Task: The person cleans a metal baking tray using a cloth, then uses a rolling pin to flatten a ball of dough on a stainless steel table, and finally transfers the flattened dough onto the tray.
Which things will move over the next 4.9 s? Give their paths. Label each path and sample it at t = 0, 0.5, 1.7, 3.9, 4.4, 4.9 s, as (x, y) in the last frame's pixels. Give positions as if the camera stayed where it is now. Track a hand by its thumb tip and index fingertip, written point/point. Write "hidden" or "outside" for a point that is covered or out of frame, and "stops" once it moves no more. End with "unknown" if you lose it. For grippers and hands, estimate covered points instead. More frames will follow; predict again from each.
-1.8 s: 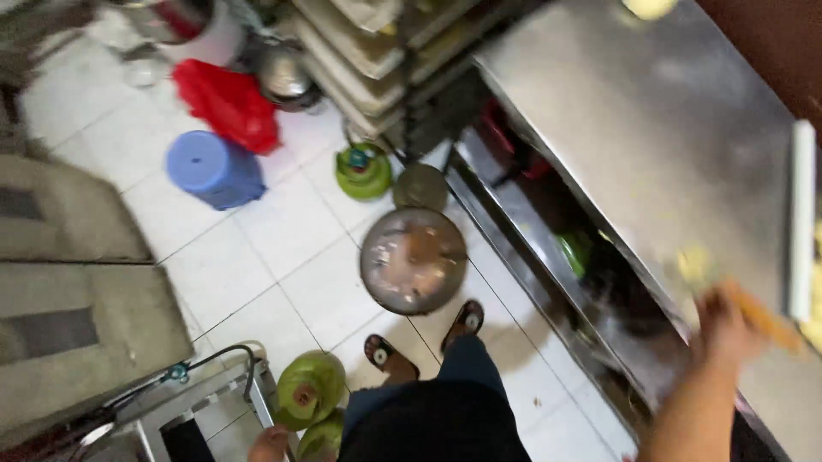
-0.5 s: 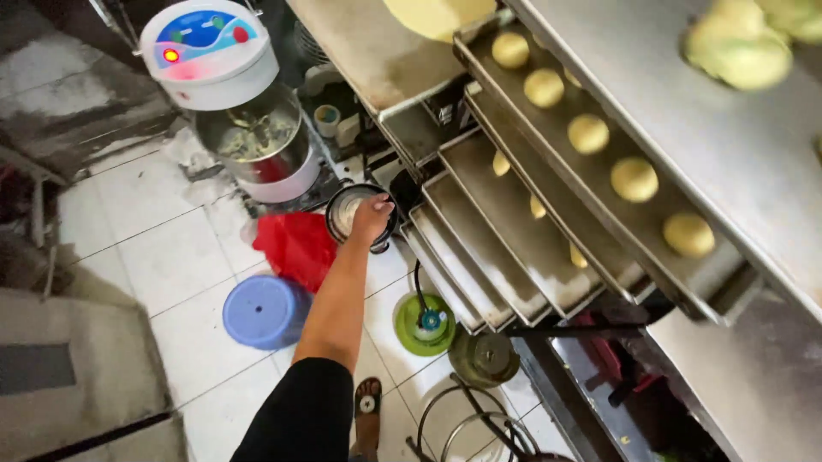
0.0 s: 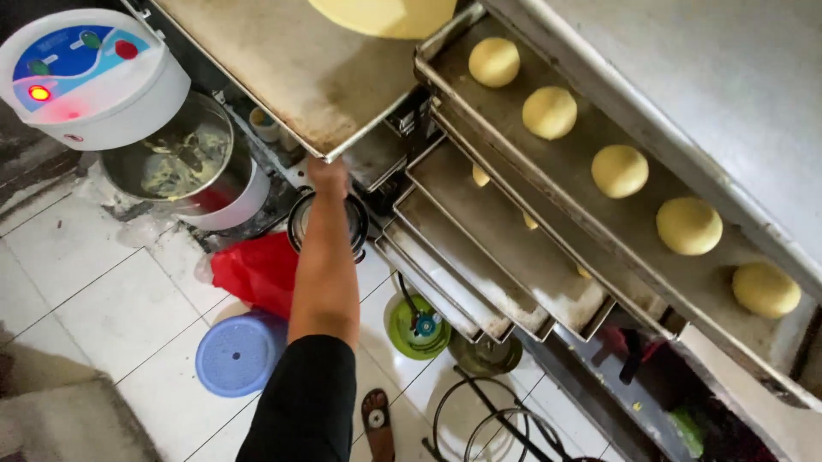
rectangular metal baking tray: (370, 154) (147, 293) outside outside stops
left hand: (306, 150)/(315, 146) (69, 428)/(37, 412) outside unknown

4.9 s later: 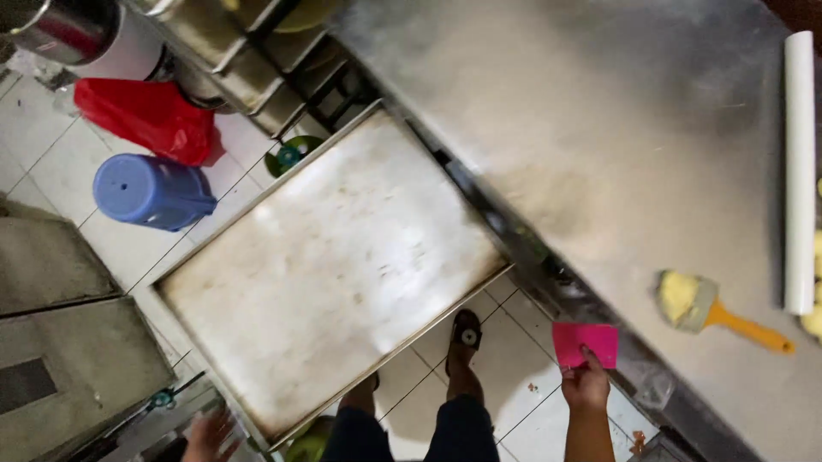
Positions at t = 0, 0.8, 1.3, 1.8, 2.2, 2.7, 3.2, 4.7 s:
rectangular metal baking tray: (334, 272) (265, 338) (347, 421) outside outside outside (402, 460) outside
pink plastic scraper: (584, 345) (422, 352) outside outside outside outside outside outside
right hand: (585, 347)/(582, 348) (404, 376)/(409, 353) outside outside outside outside outside outside

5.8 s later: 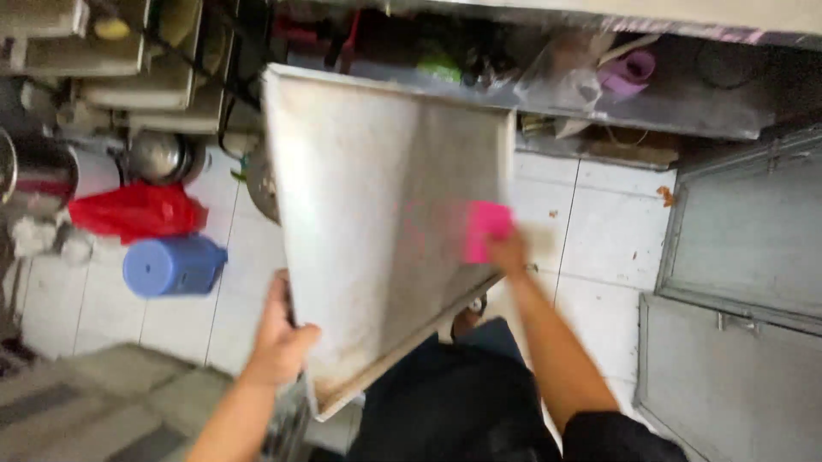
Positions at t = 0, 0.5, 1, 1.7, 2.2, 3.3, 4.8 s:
rectangular metal baking tray: (385, 225) (348, 190) (393, 190) (415, 185) (408, 212) (272, 192) (288, 188)
orange-handled pastry brush: outside outside outside outside outside outside (329, 177)
pink plastic scraper: (488, 231) (526, 251) (559, 294) outside (557, 246) (593, 56) (636, 1)
left hand: (314, 325)/(307, 277) (294, 319)/(262, 264) (333, 320)/(308, 273) (348, 357)/(298, 286) (345, 336)/(329, 284) (260, 316)/(243, 313) (276, 320)/(279, 321)
right hand: (480, 232)/(498, 225) (544, 273)/(539, 248) (572, 298)/(583, 290) outside (564, 255)/(566, 251) (601, 81)/(609, 60) (323, 186)/(331, 182)

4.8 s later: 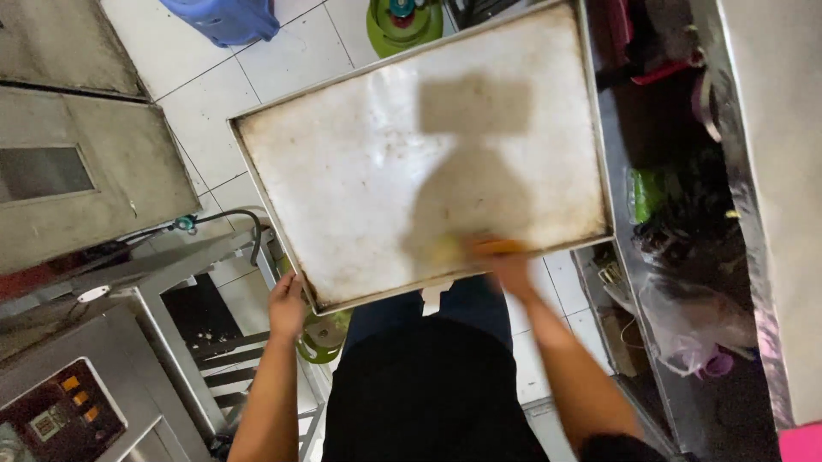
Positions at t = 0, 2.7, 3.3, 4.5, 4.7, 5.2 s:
orange-handled pastry brush: (478, 249) (584, 171) (761, 236) (791, 111) (779, 280) outside
left hand: (295, 279)/(294, 272) (309, 282)/(301, 262) (310, 282)/(308, 268) (401, 342)/(395, 330) (407, 315)/(411, 313) (371, 330)/(389, 332)
right hand: (465, 251)/(471, 243) (568, 178)/(570, 180) (745, 236)/(728, 241) (756, 144)/(775, 111) (730, 274)/(724, 263) (809, 432)/(814, 437)

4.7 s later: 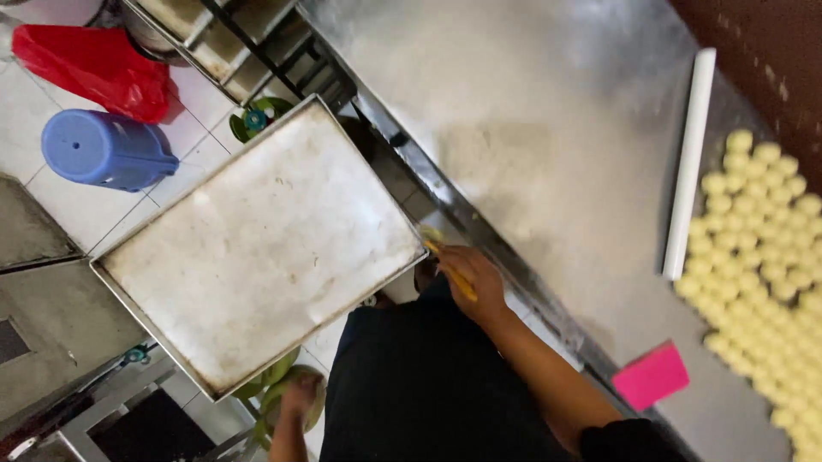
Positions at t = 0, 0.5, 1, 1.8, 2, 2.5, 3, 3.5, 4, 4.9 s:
rectangular metal baking tray: (259, 246) (259, 246) (259, 246) (259, 246) (262, 255) (268, 235) (213, 217) (185, 224) (194, 215) (194, 215)
orange-handled pastry brush: (447, 264) (571, 387) (507, 324) (447, 190) (447, 190) (447, 190) (447, 190) (447, 190) hidden hidden
white rolling pin: (688, 164) (688, 164) (688, 164) (688, 164) (688, 164) (688, 164) (688, 164) (688, 164) (689, 148) (665, 137)
large piece of yellow dough: hidden hidden hidden hidden hidden hidden hidden hidden outside (602, 43)
left hand: (316, 378)/(324, 375) (282, 403)/(303, 399) (276, 378)/(280, 372) (276, 385)/(285, 386) (260, 366)/(277, 364) (260, 334)/(238, 336) (215, 330)/(182, 321) (193, 299)/(165, 299) (502, 38)/outside (570, 80)/(618, 58)
right hand: (445, 267)/(438, 260) (570, 372)/(573, 375) (515, 317)/(518, 319) (444, 275)/(435, 262) (414, 285)/(422, 251) (380, 346)/(386, 333) (471, 363)/(475, 356) (584, 280)/(584, 272) (679, 202)/(706, 186) (679, 164)/(702, 144)

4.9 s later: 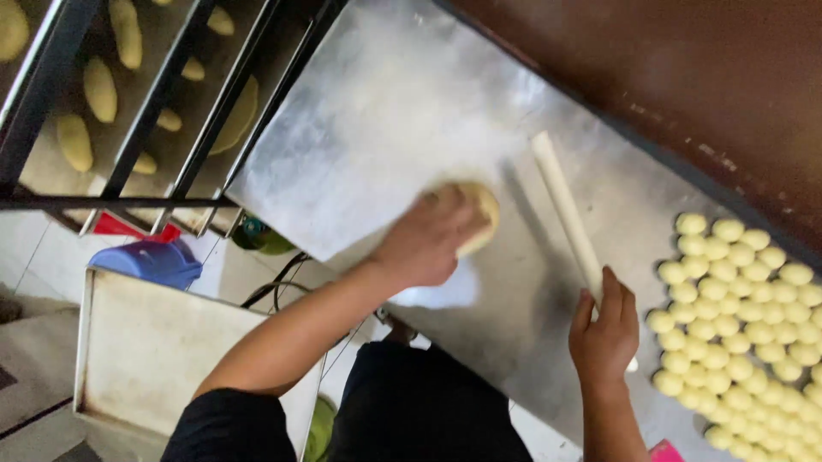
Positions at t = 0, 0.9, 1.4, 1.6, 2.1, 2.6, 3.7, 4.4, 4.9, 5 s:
white rolling pin: (582, 250) (450, 163) (451, 269) (450, 266) (449, 185) (447, 245) (461, 141) (458, 276) (497, 281) (485, 243)
large piece of yellow dough: (465, 216) (452, 198) (455, 232) (455, 231) (454, 221) (454, 218) (456, 205) (457, 223) (451, 228) (449, 228)
left hand: (449, 246)/(488, 221) (411, 109)/(369, 63) (421, 327)/(396, 281) (415, 253)/(394, 215) (415, 162)/(380, 122) (413, 285)/(389, 249) (403, 80)/(376, 36) (408, 283)/(392, 265) (457, 341)/(456, 315) (495, 316)/(476, 283)
right hand: (592, 291)/(609, 271) (490, 114)/(526, 54) (490, 321)/(516, 266) (496, 250)/(518, 205) (489, 165)/(520, 114) (495, 283)/(513, 233) (516, 60)/(555, 10) (527, 264)/(525, 256) (570, 229)/(549, 216) (524, 184)/(500, 159)

